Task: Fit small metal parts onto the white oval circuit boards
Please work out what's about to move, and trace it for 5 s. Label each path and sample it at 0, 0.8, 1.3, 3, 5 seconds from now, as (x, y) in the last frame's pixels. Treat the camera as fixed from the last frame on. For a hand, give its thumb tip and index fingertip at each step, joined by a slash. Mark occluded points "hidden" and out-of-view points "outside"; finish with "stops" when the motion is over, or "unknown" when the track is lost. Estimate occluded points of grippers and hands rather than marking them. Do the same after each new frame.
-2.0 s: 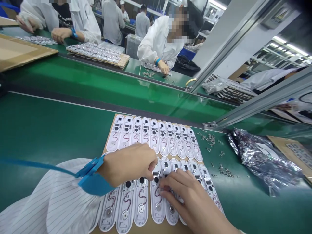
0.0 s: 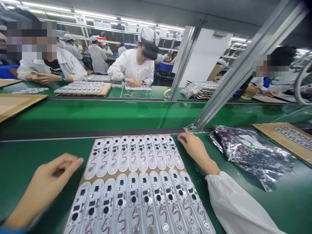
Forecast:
small metal part: hidden (139, 168) (107, 178) hidden hidden
right hand: (180, 138)/(178, 140) (138, 167)/(142, 165) (108, 182)/(107, 176) (124, 212)/(125, 214) (201, 146)/(200, 146)

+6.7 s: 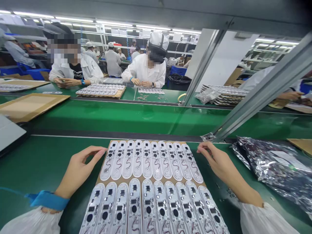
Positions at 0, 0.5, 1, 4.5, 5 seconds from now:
small metal part: (198, 150) (179, 162) (136, 190) hidden hidden
left hand: (105, 151)/(106, 151) (147, 202)/(151, 207) (127, 192)/(131, 193) unknown
right hand: (200, 147)/(199, 150) (159, 205)/(133, 192) (142, 203)/(137, 185) (209, 153)/(207, 152) (202, 147)/(201, 147)

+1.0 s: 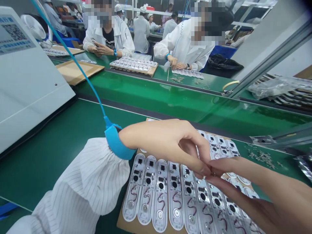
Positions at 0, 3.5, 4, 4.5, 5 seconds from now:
small metal part: hidden hidden hidden (255, 143) (170, 152)
right hand: (215, 186)/(203, 166) (265, 156)/(257, 154) (253, 147)/(248, 147) (258, 141)/(253, 143) (177, 155)/(172, 154)

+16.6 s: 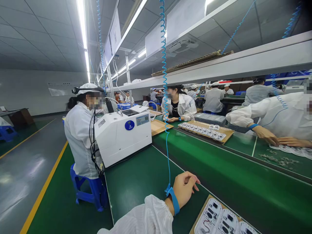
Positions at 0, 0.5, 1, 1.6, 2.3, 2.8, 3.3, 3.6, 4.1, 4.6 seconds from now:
small metal part: hidden hidden hidden hidden hidden hidden outside (240, 231) (231, 227) outside
left hand: (198, 175)/(199, 183) (198, 175)/(199, 182) (203, 175)/(199, 177) (206, 175)/(202, 178) (206, 178)/(203, 181) (207, 180)/(205, 184) outside outside (232, 233)/outside outside

